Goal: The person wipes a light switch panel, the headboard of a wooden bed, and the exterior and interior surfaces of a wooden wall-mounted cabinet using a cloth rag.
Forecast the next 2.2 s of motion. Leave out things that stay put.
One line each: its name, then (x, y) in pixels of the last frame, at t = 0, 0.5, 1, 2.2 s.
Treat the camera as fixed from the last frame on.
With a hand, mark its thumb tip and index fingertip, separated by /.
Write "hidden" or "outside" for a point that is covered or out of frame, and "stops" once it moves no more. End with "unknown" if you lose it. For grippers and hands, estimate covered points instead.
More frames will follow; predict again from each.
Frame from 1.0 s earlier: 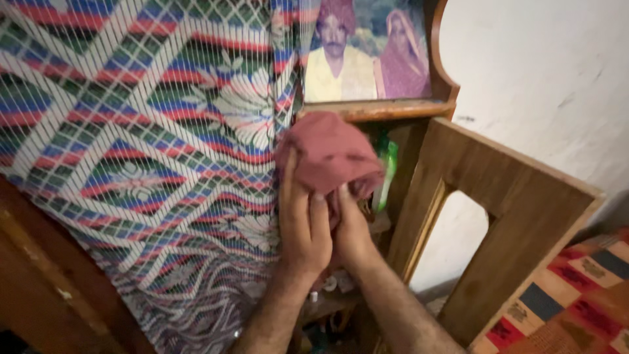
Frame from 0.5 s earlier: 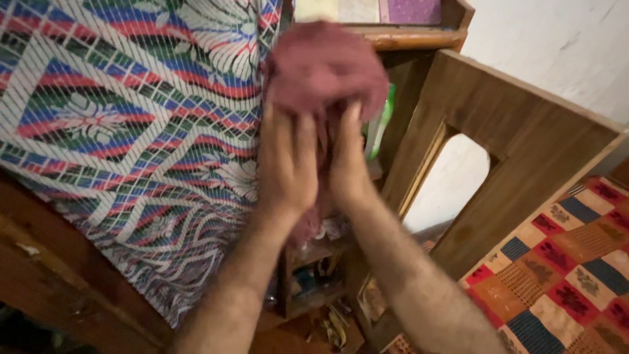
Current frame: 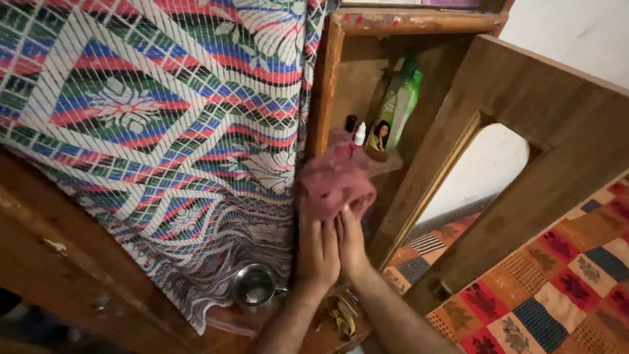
dusty pink cloth rag: (337, 187) (343, 196) (323, 248) (288, 292)
left hand: (327, 223)/(315, 196) (329, 224)/(331, 203) (320, 260)/(318, 257) (284, 297)/(280, 285)
right hand: (347, 207)/(329, 196) (364, 213)/(337, 199) (330, 242)/(311, 250) (328, 279)/(302, 279)

